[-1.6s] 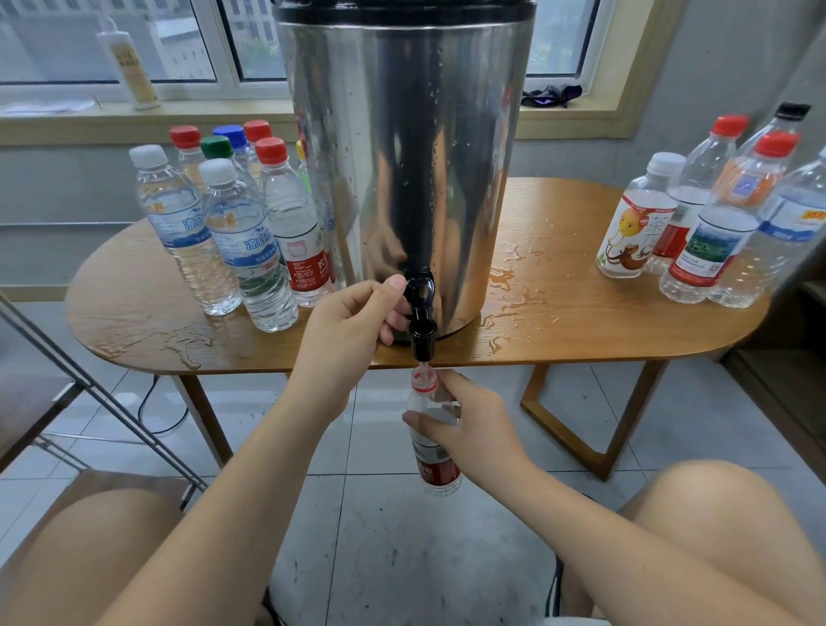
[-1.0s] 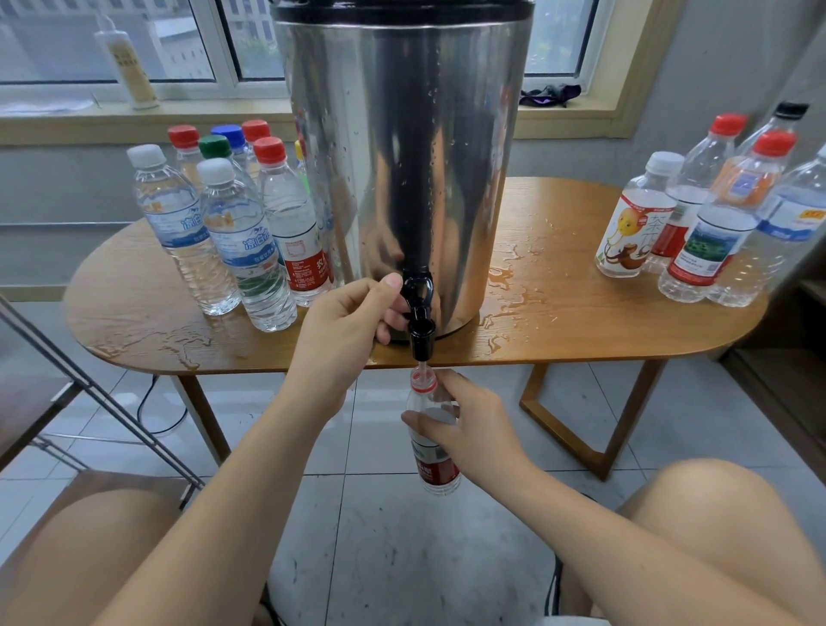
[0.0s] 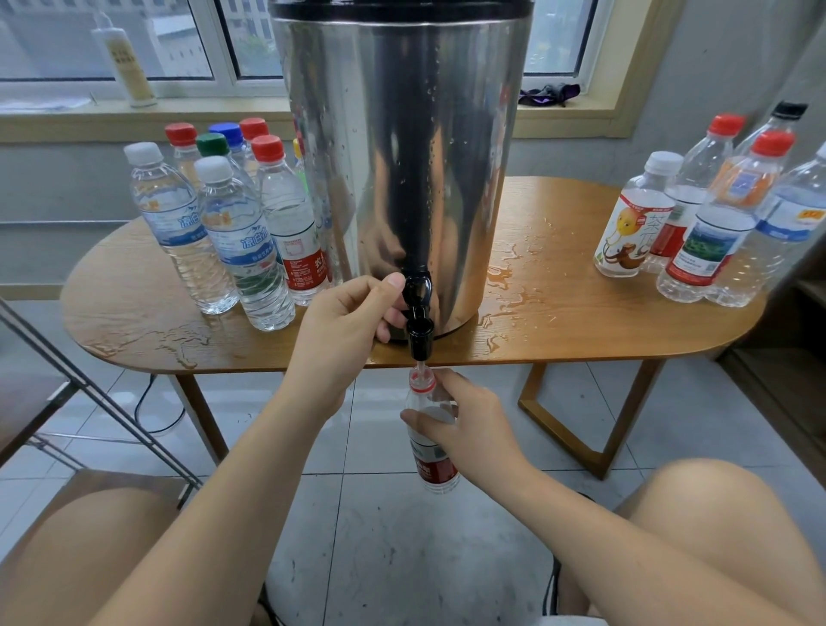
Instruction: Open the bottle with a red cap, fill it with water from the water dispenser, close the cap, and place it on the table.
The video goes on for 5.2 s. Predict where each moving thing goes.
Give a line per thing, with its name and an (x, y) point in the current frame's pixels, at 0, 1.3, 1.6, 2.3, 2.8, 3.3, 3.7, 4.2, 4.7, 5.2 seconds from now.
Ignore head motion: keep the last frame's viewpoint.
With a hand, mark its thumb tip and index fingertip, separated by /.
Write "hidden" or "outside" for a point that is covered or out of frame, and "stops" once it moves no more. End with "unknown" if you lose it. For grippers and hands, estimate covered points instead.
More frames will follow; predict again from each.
left hand: (393, 277)/(404, 309) (398, 278)/(403, 312) (399, 277)/(402, 313) (402, 278)/(403, 312) (409, 284)/(407, 312) (408, 286)/(413, 303) (407, 287)/(411, 303) (414, 294)/(413, 302) (390, 313)/(384, 302) (358, 363)/(359, 342)
right hand: (404, 406)/(423, 372) (408, 401)/(420, 373) (414, 394)/(420, 376) (413, 386)/(416, 373) (412, 388)/(416, 375) (410, 387)/(415, 373) (409, 388)/(414, 374) (409, 386)/(415, 371) (412, 390)/(412, 379) (407, 396)/(408, 390)

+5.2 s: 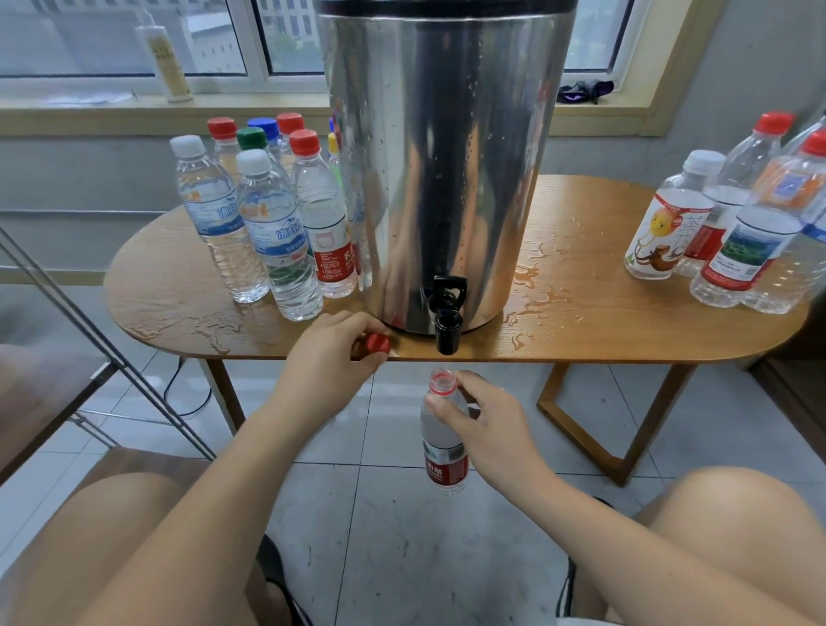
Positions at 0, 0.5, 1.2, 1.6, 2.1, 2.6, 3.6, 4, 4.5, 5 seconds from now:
clear bottle with red and white label: (444, 434) (440, 437) (439, 441) (438, 440) (440, 440) (445, 442) (428, 413) (362, 309) (326, 260) (326, 251)
red bottle cap: (377, 343) (432, 378) (433, 386) (433, 389) (432, 386) (444, 384) (434, 334) (343, 217) (306, 174) (303, 169)
left hand: (383, 356)/(385, 335) (440, 390)/(439, 367) (445, 399)/(445, 374) (438, 395)/(452, 383) (446, 392)/(448, 378) (423, 383)/(420, 352) (443, 430)/(426, 372) (378, 324)/(352, 286) (347, 271)/(304, 234) (341, 291)/(300, 260)
right hand: (432, 390)/(432, 384) (427, 398)/(425, 387) (426, 404)/(422, 394) (428, 406)/(424, 392) (425, 407)/(425, 397) (431, 398)/(429, 389) (459, 365)/(466, 342) (580, 246)/(581, 243) (688, 162)/(720, 136) (681, 177)/(723, 146)

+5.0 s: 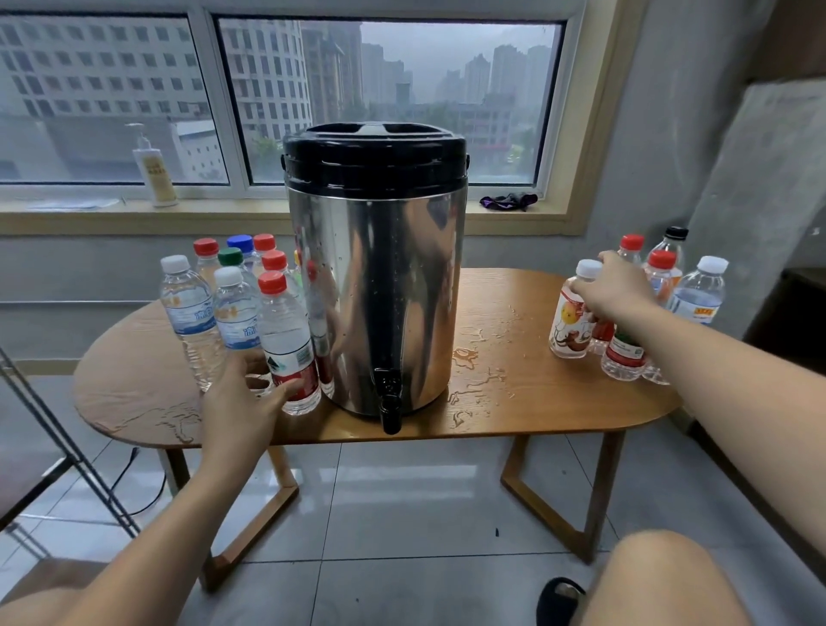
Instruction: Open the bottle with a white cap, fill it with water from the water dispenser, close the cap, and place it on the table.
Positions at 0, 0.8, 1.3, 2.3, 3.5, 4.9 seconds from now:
small bottle with cartoon label: (574, 314) (543, 333) (463, 417) (391, 506) (395, 506) (408, 486)
white bottle cap: (589, 268) (560, 284) (479, 354) (373, 437) (350, 467) hidden
left hand: (301, 380)/(266, 353) (302, 371)/(260, 354) (370, 420)/(341, 399) (391, 501)/(377, 458) (356, 493)/(364, 445) (373, 396)/(370, 386)
right hand: (573, 280)/(600, 257) (541, 293)/(564, 280) (461, 365)/(481, 347) (382, 500)/(385, 461) (374, 551)/(390, 478) (390, 520)/(412, 468)

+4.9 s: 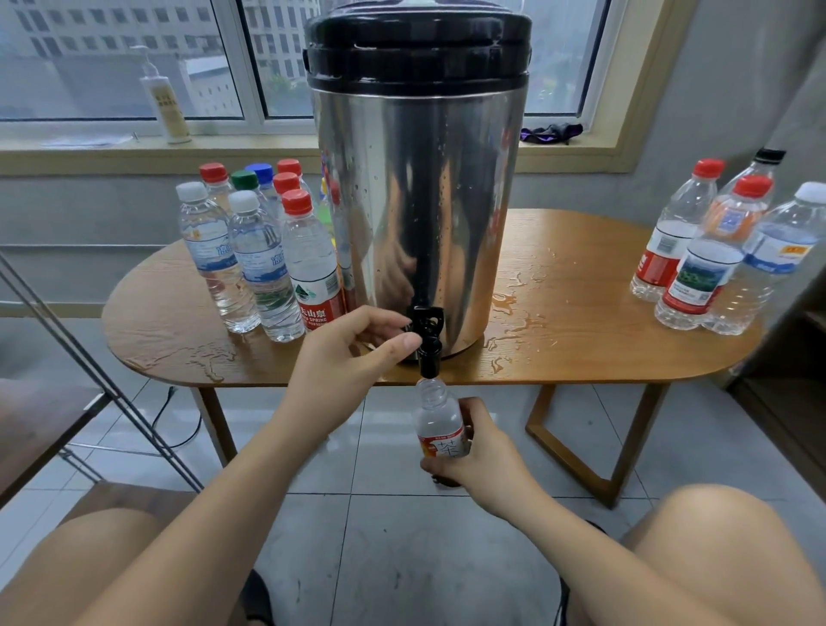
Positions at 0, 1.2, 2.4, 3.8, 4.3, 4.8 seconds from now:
left hand: (412, 337)/(407, 326) (424, 293)/(416, 336) (396, 335)/(400, 355) (362, 332)/(366, 347) (374, 339)/(377, 355) (376, 343)/(380, 361)

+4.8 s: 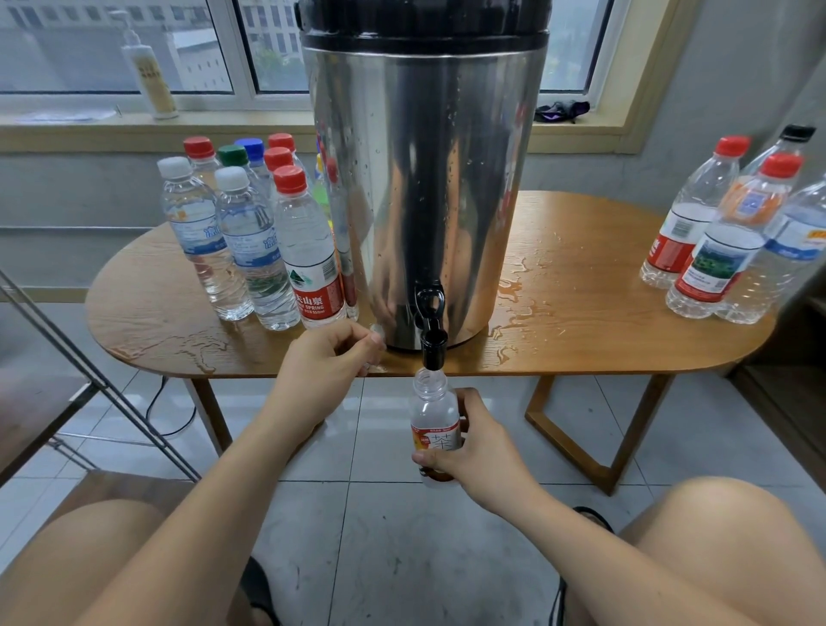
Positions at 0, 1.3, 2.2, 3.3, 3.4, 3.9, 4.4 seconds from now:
left hand: (376, 333)/(380, 352) (383, 339)/(387, 356) (424, 298)/(425, 314) stops

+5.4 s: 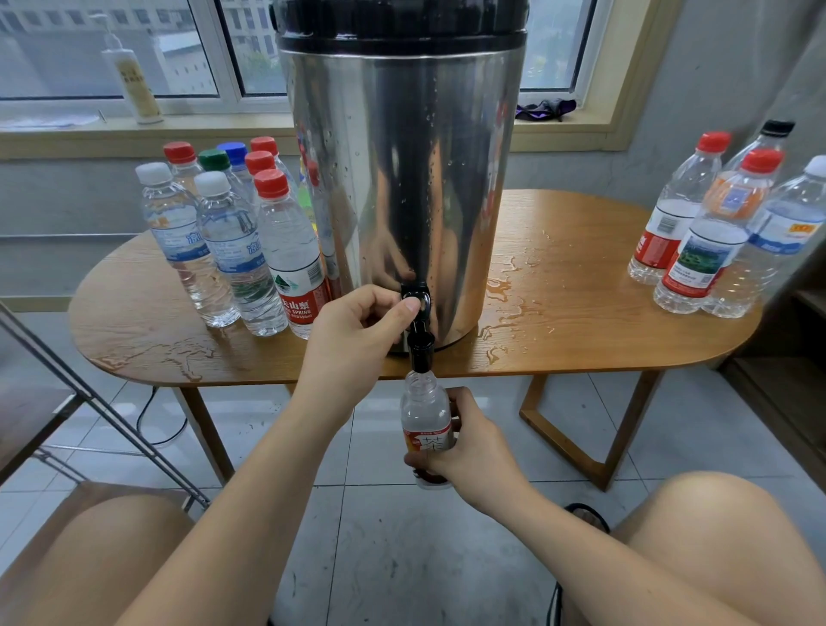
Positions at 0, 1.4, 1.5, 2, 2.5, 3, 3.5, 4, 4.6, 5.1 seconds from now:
small bottle with cartoon label: (427, 428) (426, 428) (426, 428) (428, 427) (423, 433) (413, 444) (415, 446) (412, 447) (415, 444) (410, 465)
white bottle cap: hidden hidden hidden (352, 365) (344, 361) (396, 393) (397, 395) (391, 399) (394, 396) (395, 410)
left hand: (412, 299)/(415, 311) (411, 299)/(413, 311) (411, 300)/(415, 311) (391, 306)/(393, 298) (355, 371)/(350, 354) (403, 410)/(399, 385) (419, 414)/(397, 393) (408, 414)/(408, 390) (429, 403)/(389, 401) (391, 422)/(420, 399)
right hand: (405, 457)/(432, 399) (404, 456)/(433, 400) (407, 456)/(434, 400) (404, 456)/(435, 397) (399, 465)/(428, 404) (390, 476)/(418, 414) (390, 480)/(419, 417) (389, 481)/(417, 420) (394, 474)/(422, 414) (389, 498)/(411, 423)

